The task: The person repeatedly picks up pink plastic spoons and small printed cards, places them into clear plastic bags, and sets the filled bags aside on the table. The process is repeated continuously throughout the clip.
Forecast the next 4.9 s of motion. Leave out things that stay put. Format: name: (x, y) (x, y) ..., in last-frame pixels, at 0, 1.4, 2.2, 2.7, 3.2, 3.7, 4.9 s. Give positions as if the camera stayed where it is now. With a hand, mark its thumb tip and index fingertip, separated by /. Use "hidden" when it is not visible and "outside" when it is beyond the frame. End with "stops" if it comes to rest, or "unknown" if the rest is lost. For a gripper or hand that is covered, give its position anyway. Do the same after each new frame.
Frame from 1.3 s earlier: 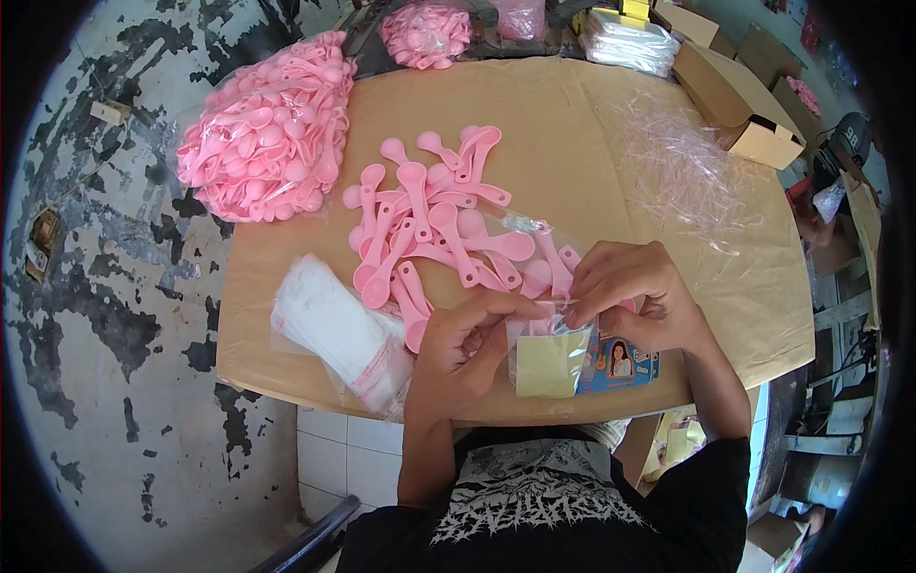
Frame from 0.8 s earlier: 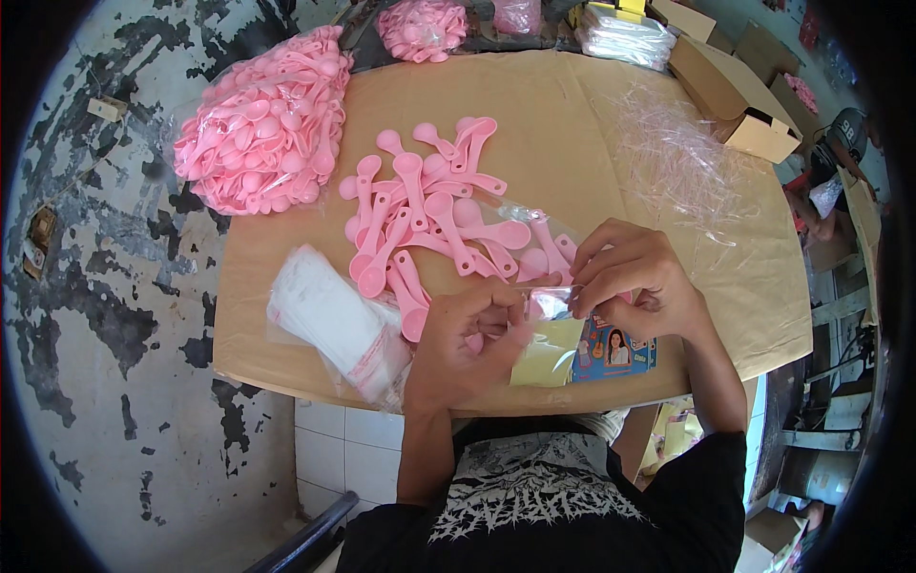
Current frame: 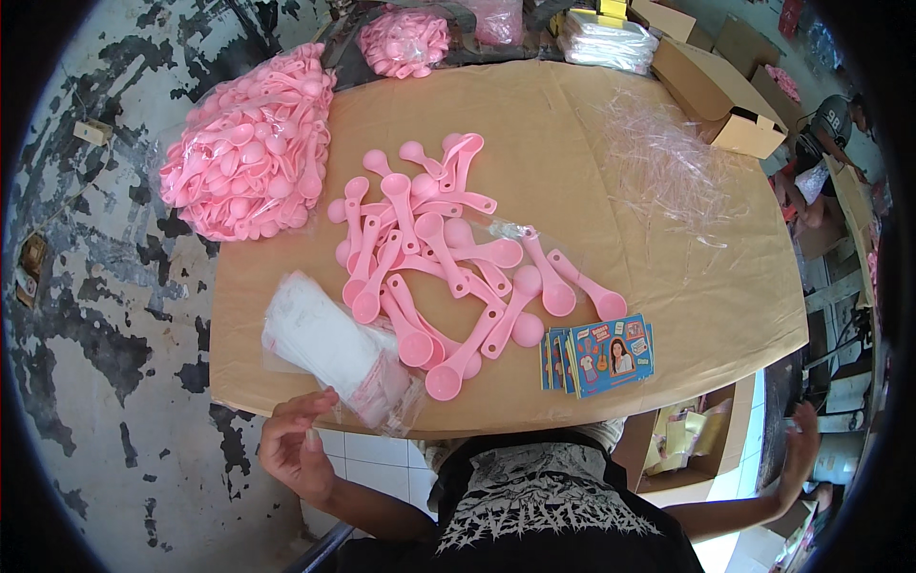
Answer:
clear plastic bag: hidden (486, 314) (482, 306) (514, 307) (523, 364) (362, 394) (458, 347)
blue printed card: (610, 354) (613, 348) (605, 291) (551, 325) (489, 364) (324, 422) (406, 358)
pink plastic spoon: (442, 254) (442, 254) (442, 254) (442, 254) (442, 254) (439, 255) (490, 356)
left hand: (320, 425)/(308, 412) (495, 302)/(508, 255) (508, 304)/(495, 268) (536, 315)/(533, 280) (490, 369)/(488, 279) (408, 400)/(335, 374) (455, 365)/(443, 304)
right hand: (790, 421)/(795, 407) (633, 339)/(635, 311) (629, 293)/(622, 281) (586, 330)/(578, 310) (538, 359)/(532, 344) (466, 265)/(474, 249) (541, 401)/(551, 331)

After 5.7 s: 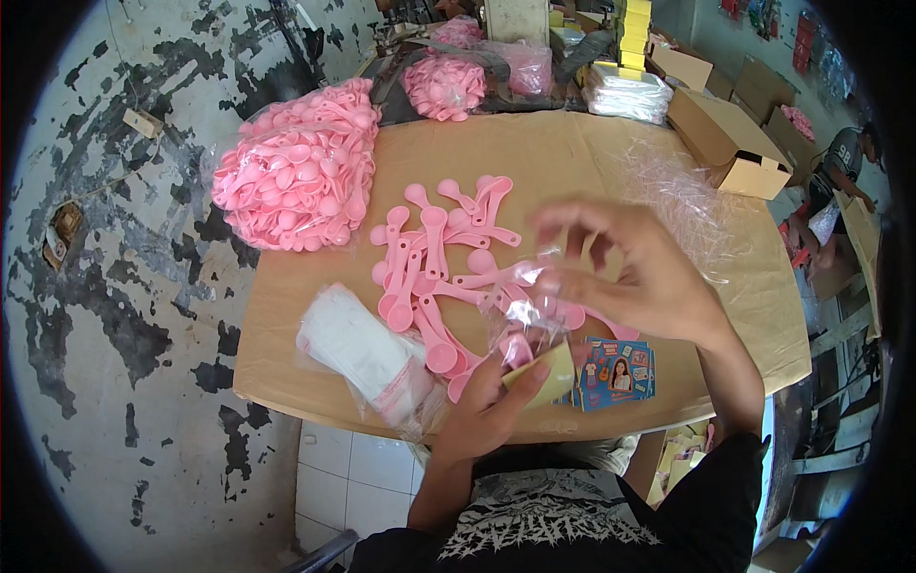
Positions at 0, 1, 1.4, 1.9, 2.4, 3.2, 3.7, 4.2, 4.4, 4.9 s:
clear plastic bag: (528, 337) (532, 360) (506, 347) (532, 337) (533, 338) (542, 370) (548, 377) (699, 448) (744, 448) hidden
blue printed card: (540, 375) (524, 405) (507, 385) (529, 375) (529, 366) (538, 388) (542, 396) (683, 452) (741, 448) hidden
pink plastic spoon: (518, 348) (529, 363) (496, 356) (520, 336) (513, 330) (536, 339) (533, 348) (695, 447) (741, 446) hidden
left hand: (545, 367)/(559, 333) (513, 352)/(524, 323) (481, 326)/(495, 304) (501, 317)/(514, 292) (491, 322)/(505, 298) (505, 352)/(526, 344) (530, 360)/(521, 355) (487, 444)/(495, 396) (349, 436)/(339, 409) (387, 399)/(378, 377)
right hand: (548, 262)/(548, 243) (549, 314)/(551, 302) (693, 257)/(681, 256) (552, 340)/(538, 304) (549, 330)/(529, 309) (597, 350)/(575, 354) (607, 337)/(589, 345) (721, 450)/(716, 437) (774, 431)/(778, 411) (410, 348)/(432, 330)

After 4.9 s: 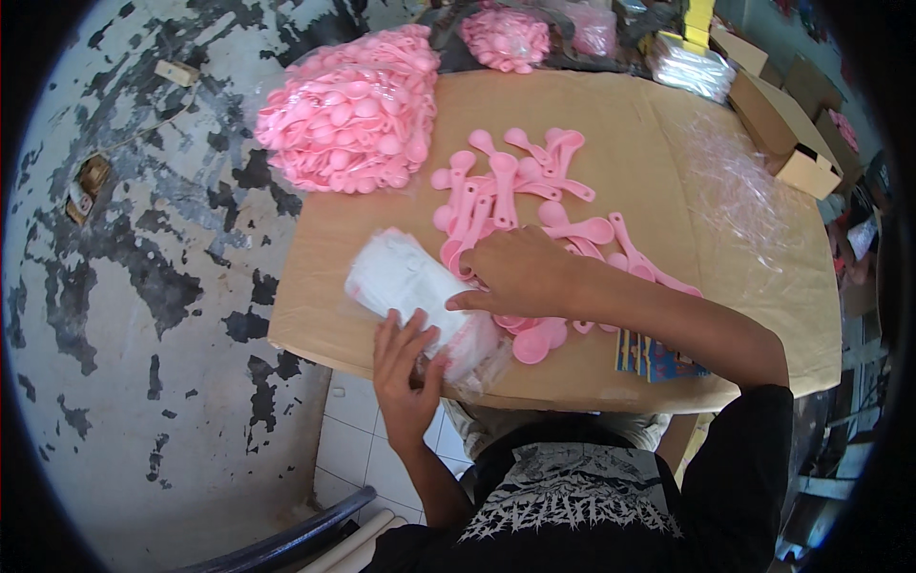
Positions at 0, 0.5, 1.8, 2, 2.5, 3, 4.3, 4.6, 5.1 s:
clear plastic bag: (408, 286) (414, 251) (524, 307) (517, 306) (527, 262) (544, 309) (569, 285) (594, 249) (614, 302)
blue printed card: (676, 358) (676, 358) (659, 305) (650, 299) (660, 289) (673, 300) (663, 315) (647, 318) (613, 311)
left hand: (437, 354)/(430, 329) (436, 357)/(436, 333) (585, 291)/(579, 273) (589, 288)/(584, 278) (596, 279)/(583, 256) (605, 296)/(591, 269) (611, 296)/(600, 274) (631, 309)/(622, 286) (653, 348)/(631, 279)
right hand: (469, 299)/(492, 281) (491, 254)/(499, 254) (679, 298)/(671, 290) (668, 301)/(659, 289) (678, 294)/(670, 286) (689, 301)/(681, 290) (680, 319)/(674, 308) (664, 324)/(656, 312) (635, 326)/(627, 306)

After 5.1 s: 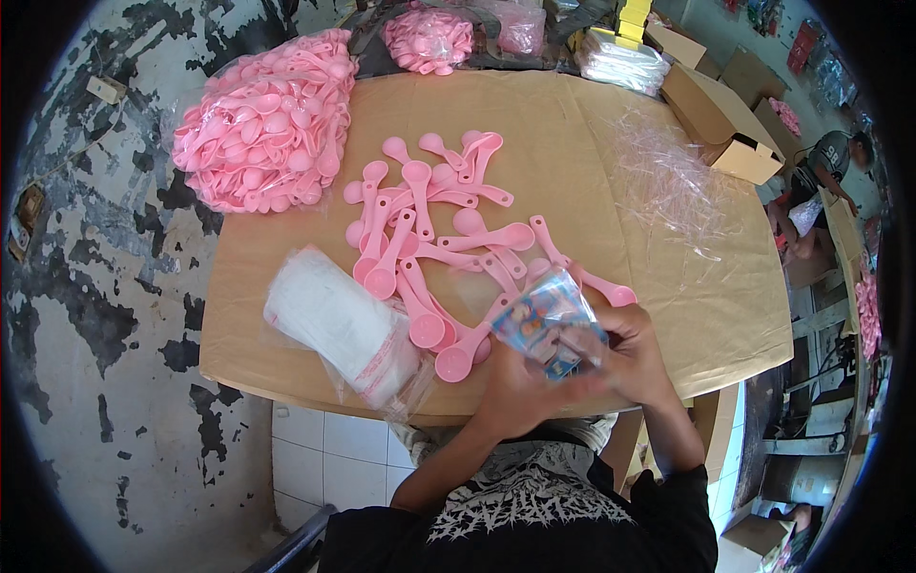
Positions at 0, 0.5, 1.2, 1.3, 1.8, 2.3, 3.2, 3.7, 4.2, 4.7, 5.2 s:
clear plastic bag: (544, 312) (514, 385) (498, 344) (498, 339) (468, 321) (499, 323) (574, 270) (539, 322) (536, 313) (558, 301) (511, 312)
blue printed card: (544, 321) (498, 385) (469, 344) (466, 339) (435, 329) (458, 329) (507, 356) (536, 371) (542, 367) (549, 363) (507, 355)
pink plastic spoon: (491, 239) (491, 239) (592, 252) (596, 246) (619, 283) (560, 306) (580, 287) (532, 335) (541, 320) (550, 333) (497, 315)
left hand: (589, 358)/(562, 287) (579, 422)/(577, 346) (542, 360)/(508, 302) (538, 355)/(501, 296) (498, 333)/(454, 269) (521, 320)/(478, 270) (571, 355)/(472, 246) (510, 300)/(527, 262) (515, 309)/(511, 254) (516, 310)/(517, 262) (471, 294)/(475, 269)
right hand: (569, 336)/(559, 315) (547, 380)/(542, 354) (580, 256)/(566, 243) (583, 256)/(571, 242) (645, 279)/(640, 266) (595, 306)/(587, 288) (593, 256)/(618, 259) (552, 284)/(544, 259) (551, 278)/(547, 247) (622, 216)/(638, 218) (709, 206)/(701, 183)

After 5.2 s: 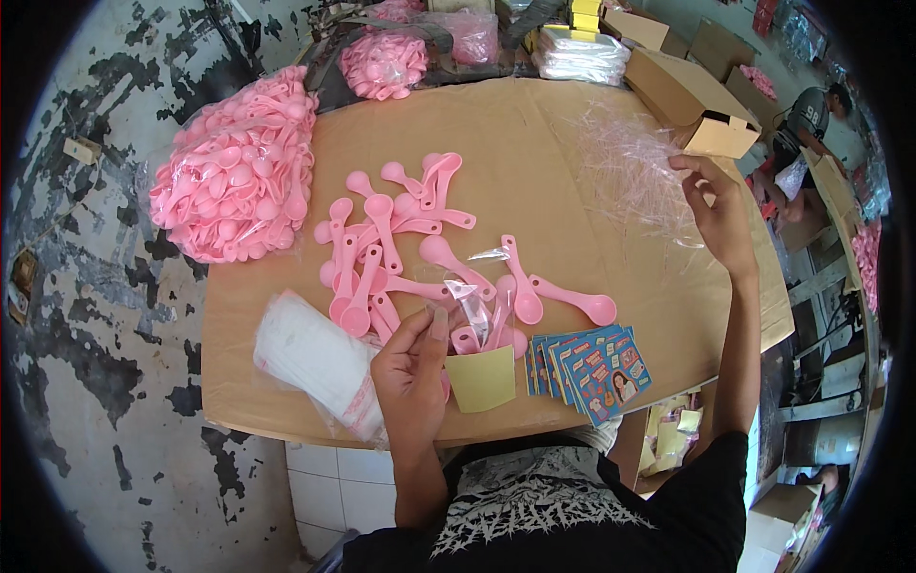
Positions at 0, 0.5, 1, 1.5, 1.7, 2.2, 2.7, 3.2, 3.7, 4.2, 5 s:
clear plastic bag: (479, 337) (492, 329) (508, 325) (509, 349) (508, 346) (507, 330) (742, 412) hidden hidden hidden hidden
blue printed card: (481, 380) (492, 360) (510, 360) (509, 360) (508, 358) (507, 343) (736, 423) hidden hidden hidden hidden
pink plastic spoon: (465, 342) (480, 314) (494, 315) (504, 323) (504, 320) (489, 302) (741, 404) hidden hidden hidden hidden
clear plastic bag: hidden hidden hidden hidden hidden hidden hidden hidden (302, 334) (392, 384) (445, 342)
blue printed card: (611, 377) (611, 377) (611, 377) (611, 377) (611, 377) (611, 377) (611, 377) (611, 377) (611, 377) (611, 377) (597, 356)
left hand: (436, 325)/(440, 299) (449, 314)/(459, 289) (465, 319)/(469, 290) (465, 335)/(487, 314) (467, 336)/(490, 322) (496, 338)/(468, 314) (316, 423)/(278, 379) (349, 399)/(325, 377) (355, 401)/(346, 380) (444, 389)/(436, 325) (486, 332)/(480, 310)
right hand: (680, 193)/(669, 170) (500, 330)/(483, 303) (523, 303)/(504, 293) (563, 321)/(540, 330) (565, 322)/(543, 331) (573, 311)/(561, 308) (760, 422)/(761, 397) (424, 369)/(425, 346) (367, 337)/(381, 330) (514, 374)/(493, 364) (612, 339)/(607, 313)

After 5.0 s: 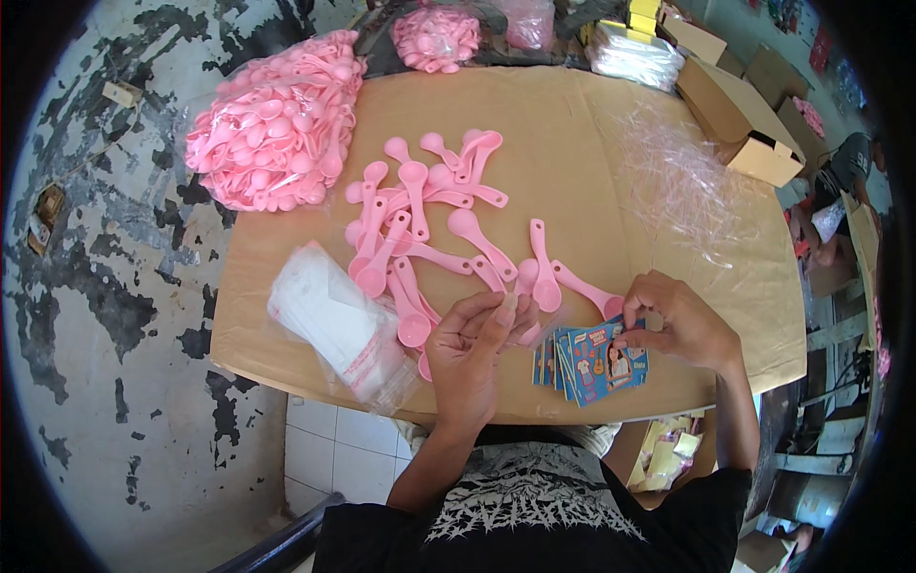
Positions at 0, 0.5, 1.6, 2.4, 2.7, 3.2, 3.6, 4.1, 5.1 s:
clear plastic bag: (458, 315) (420, 280) (489, 354) (423, 311) (419, 315) (492, 300) (547, 253) (535, 330) (527, 320)
blue printed card: (608, 358) (572, 300) (498, 357) (391, 327) (390, 329) (471, 312) (505, 346) (547, 387) (526, 370)
pink plastic spoon: (542, 268) (542, 268) (542, 268) (558, 271) (579, 263) (517, 298) (565, 268) (551, 334) (537, 331)
left hand: (501, 313)/(499, 290) (490, 296)/(496, 279) (514, 365)/(506, 271) (451, 319)/(408, 269) (442, 321)/(402, 267) (457, 310)/(469, 257) (550, 348)/(480, 259) (538, 339)/(539, 295) (501, 293)/(509, 256)
right hand: (626, 345)/(625, 316) (605, 297)/(602, 291) (526, 345)/(534, 340) (591, 261)/(582, 248) (623, 278)/(607, 251) (540, 328)/(562, 283) (545, 295)/(558, 268) (541, 270)/(516, 248) (570, 239)/(581, 221)

